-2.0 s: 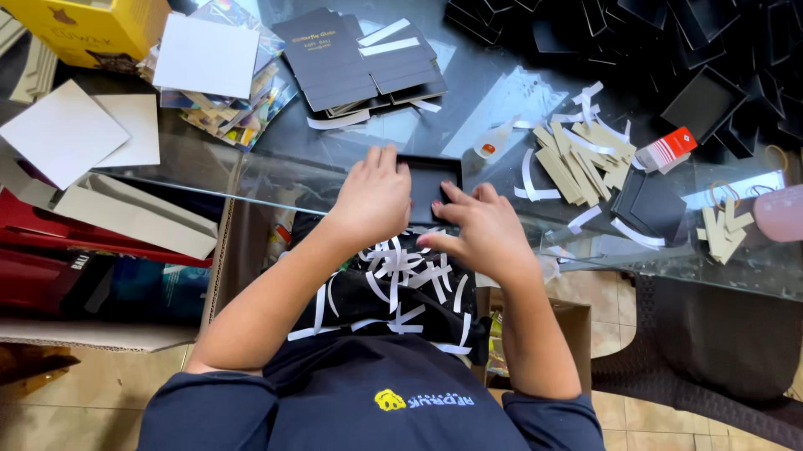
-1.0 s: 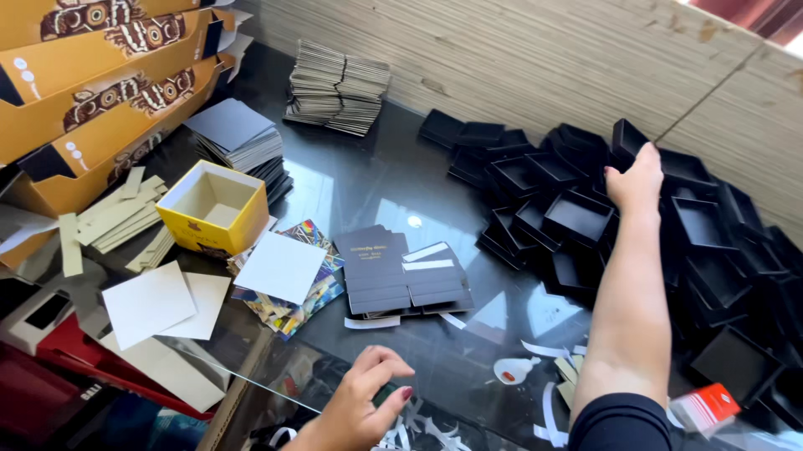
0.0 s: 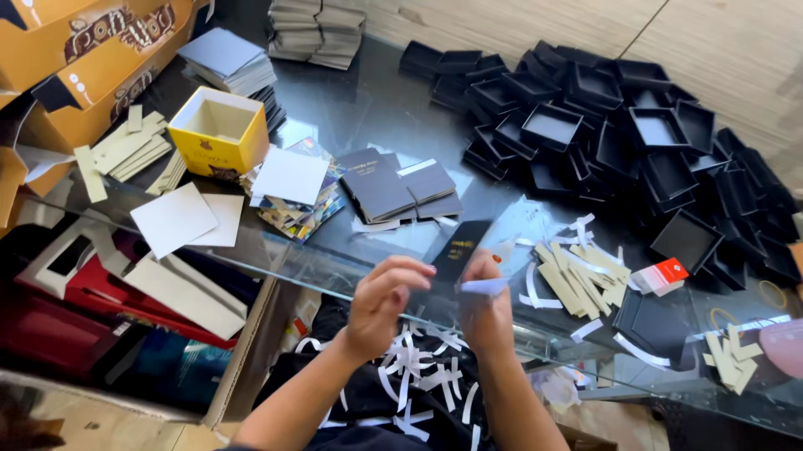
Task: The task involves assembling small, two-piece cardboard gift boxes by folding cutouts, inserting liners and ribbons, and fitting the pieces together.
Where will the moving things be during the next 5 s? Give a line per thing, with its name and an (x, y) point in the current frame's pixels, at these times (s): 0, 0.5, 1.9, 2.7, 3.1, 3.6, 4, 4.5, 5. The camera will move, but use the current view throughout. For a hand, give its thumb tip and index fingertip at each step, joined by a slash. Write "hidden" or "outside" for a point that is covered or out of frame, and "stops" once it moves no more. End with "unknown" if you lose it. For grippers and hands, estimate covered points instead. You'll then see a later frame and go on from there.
black box cutout with gold lettering and white inside: (462, 257) (402, 290) (413, 270) (445, 251) (438, 253) (441, 256) (436, 247) (436, 247) (431, 241)
left hand: (402, 290)/(431, 289) (425, 326)/(435, 255) (410, 313)/(354, 290) (401, 281)/(420, 274) (408, 297)/(412, 297) (428, 327)/(423, 292) (411, 280)/(424, 270) (416, 280)/(420, 282) (420, 280)/(421, 266)
right hand: (483, 278)/(464, 285) (407, 340)/(404, 293) (469, 303)/(476, 304) (453, 286)/(453, 278) (444, 300)/(453, 305) (465, 290)/(451, 277) (457, 289)/(448, 279) (459, 279)/(451, 269) (445, 278)/(446, 266)

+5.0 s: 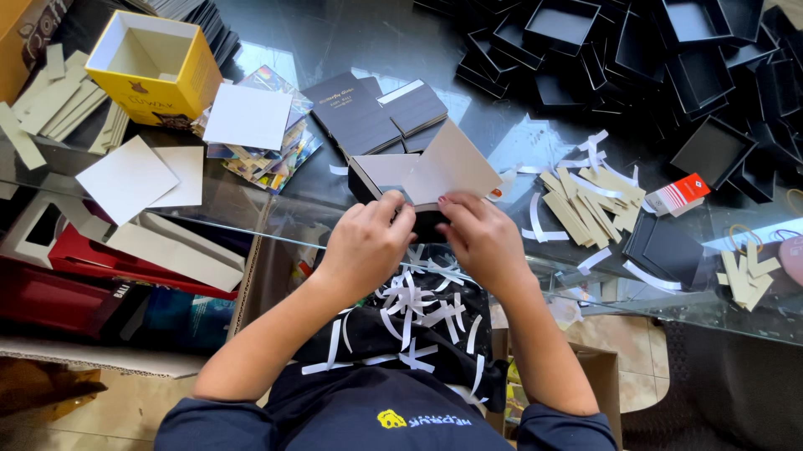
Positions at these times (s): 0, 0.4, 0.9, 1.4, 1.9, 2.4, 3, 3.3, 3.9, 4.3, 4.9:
black box cutout with gold lettering and white inside: (420, 182) (418, 187) (426, 185) (436, 195) (401, 195) (411, 196) (461, 223) (464, 218) (445, 205) (451, 203) (436, 212)
white tape backing strip: hidden hidden hidden hidden hidden hidden (443, 252) (446, 241) (436, 230) (446, 231) (484, 224)
left hand: (410, 227)/(410, 212) (400, 226)/(412, 223) (418, 235)/(414, 227) (417, 258)/(428, 237) (385, 231)/(393, 235) (390, 237)/(391, 237) (460, 277)/(462, 239) (454, 261)/(477, 251) (436, 247)/(465, 234) (442, 243)/(472, 234) (449, 271)/(404, 183)
right hand: (439, 222)/(439, 209) (447, 222)/(434, 219) (449, 225)/(439, 216) (419, 266)/(412, 222) (424, 260)/(421, 222) (427, 238)/(435, 245) (450, 289)/(459, 263) (448, 283)/(447, 258) (453, 262)/(452, 243) (450, 261)/(460, 262) (466, 278)/(464, 257)

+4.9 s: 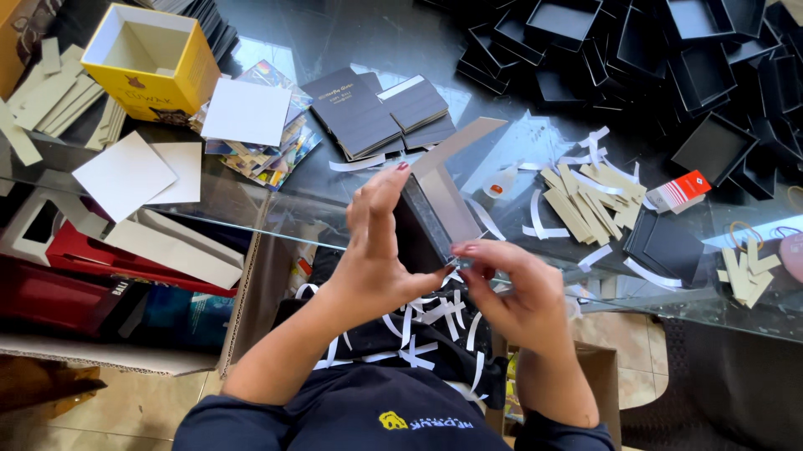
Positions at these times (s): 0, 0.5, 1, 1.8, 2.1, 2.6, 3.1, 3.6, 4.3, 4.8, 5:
black box cutout with gold lettering and white inside: (438, 207) (440, 213) (425, 212) (429, 219) (426, 218) (421, 221) (408, 213) (415, 226) (432, 244) (431, 236) (427, 239)
left hand: (451, 266)/(407, 177) (449, 257)/(421, 185) (451, 243)/(398, 192) (433, 288)/(385, 182) (431, 278)/(393, 197) (430, 279)/(395, 203) (432, 261)/(377, 190) (387, 311)/(356, 176) (433, 301)/(441, 298) (413, 289)/(427, 284) (430, 292)/(443, 291)
right hand: (468, 273)/(466, 252) (471, 263)/(482, 272) (462, 254)/(477, 249) (443, 277)/(449, 254) (443, 275)/(445, 259) (441, 276)/(439, 277) (435, 257)/(446, 245) (537, 257)/(515, 243) (451, 292)/(445, 285) (515, 262)/(512, 260) (457, 286)/(446, 285)

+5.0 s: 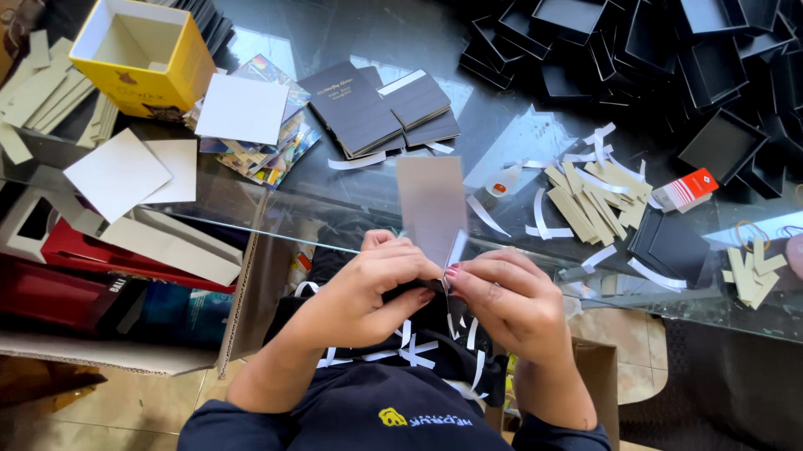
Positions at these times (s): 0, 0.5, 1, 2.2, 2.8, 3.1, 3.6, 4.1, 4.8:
black box cutout with gold lettering and white inside: (430, 236) (456, 234) (450, 213) (448, 201) (450, 200) (449, 201) (454, 210) (452, 209) (447, 211)
white tape backing strip: (457, 249) (512, 241) (480, 229) (592, 257) stops
left hand: (433, 290)/(447, 289) (427, 288)/(440, 284) (441, 279)/(461, 279) (422, 253)/(422, 212) (422, 243)/(421, 216) (422, 238)/(423, 214) (424, 242)/(423, 210) (427, 260)/(423, 173) (425, 262)/(427, 185)
right hand: (461, 284)/(450, 283) (538, 248)/(540, 242) (496, 225)/(486, 228) (452, 272)/(471, 217) (466, 243)/(473, 216) (462, 239)/(474, 219) (458, 237)/(487, 207) (467, 237)/(464, 206) (472, 240)/(456, 210)

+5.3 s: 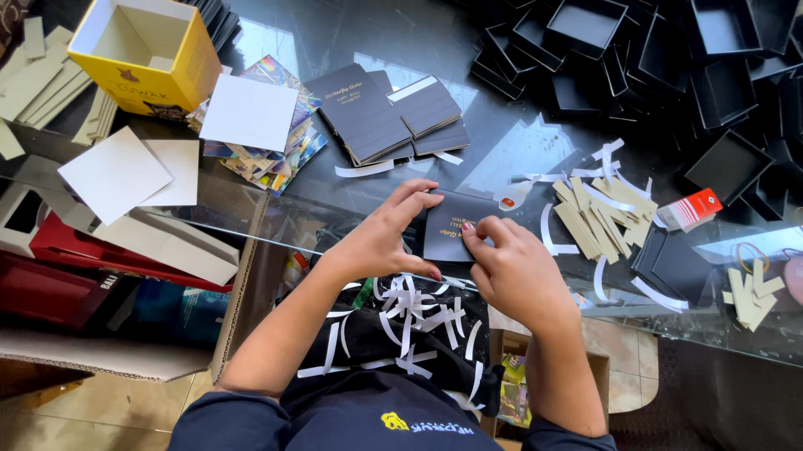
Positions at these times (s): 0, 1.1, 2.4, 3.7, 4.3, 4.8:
black box cutout with gold lettering and white inside: (459, 229) (449, 236) (456, 247) (442, 280) (454, 286) (452, 277)
left hand: (440, 280)/(442, 204) (438, 268)/(439, 190) (429, 282)/(432, 264) (436, 243)/(449, 207) (431, 248)/(429, 242) (439, 259)/(431, 206)
right hand: (478, 257)/(466, 245) (405, 259)/(423, 199) (450, 334)/(447, 273) (462, 255)/(465, 259) (463, 251)/(462, 245) (488, 238)/(478, 232)

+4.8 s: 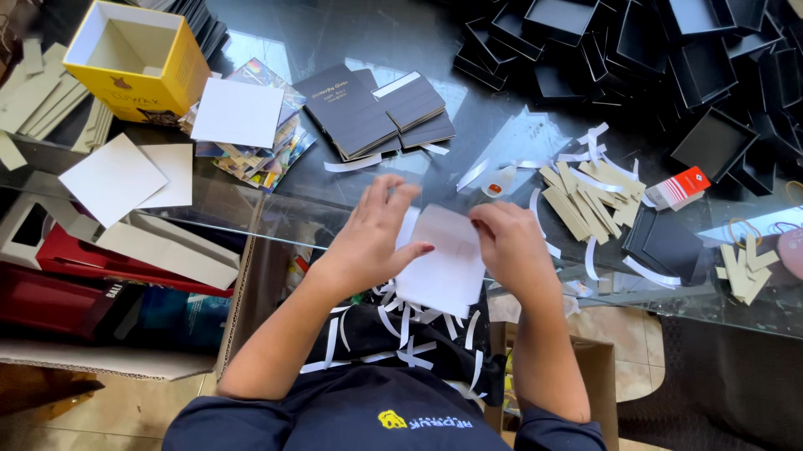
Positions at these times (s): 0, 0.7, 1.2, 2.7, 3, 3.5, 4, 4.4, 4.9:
black box cutout with gold lettering and white inside: (440, 261) (440, 254) (432, 274) (480, 237) stops
white square liner card: (237, 113) (237, 113) (237, 113) (362, 230) (359, 221) (365, 211) (360, 219) (348, 221) (494, 233)
white square liner card: (112, 180) (112, 180) (112, 180) (107, 187) (299, 199) (311, 215) (345, 223) (344, 222) (489, 235)
left hand: (428, 245)/(418, 194) (403, 233)/(394, 232) (419, 232)/(420, 225) (95, 210)/(60, 207) (266, 215)/(272, 214) (306, 220)/(309, 224) (329, 233)/(328, 233) (319, 230)/(320, 227) (459, 270)/(461, 249)
right hand: (477, 224)/(467, 220) (478, 237)/(477, 209) (451, 235)/(446, 223) (391, 242)/(363, 231) (394, 235)/(357, 227) (379, 233)/(400, 187) (368, 216)/(392, 176) (370, 219)/(359, 196) (519, 232)/(524, 216)

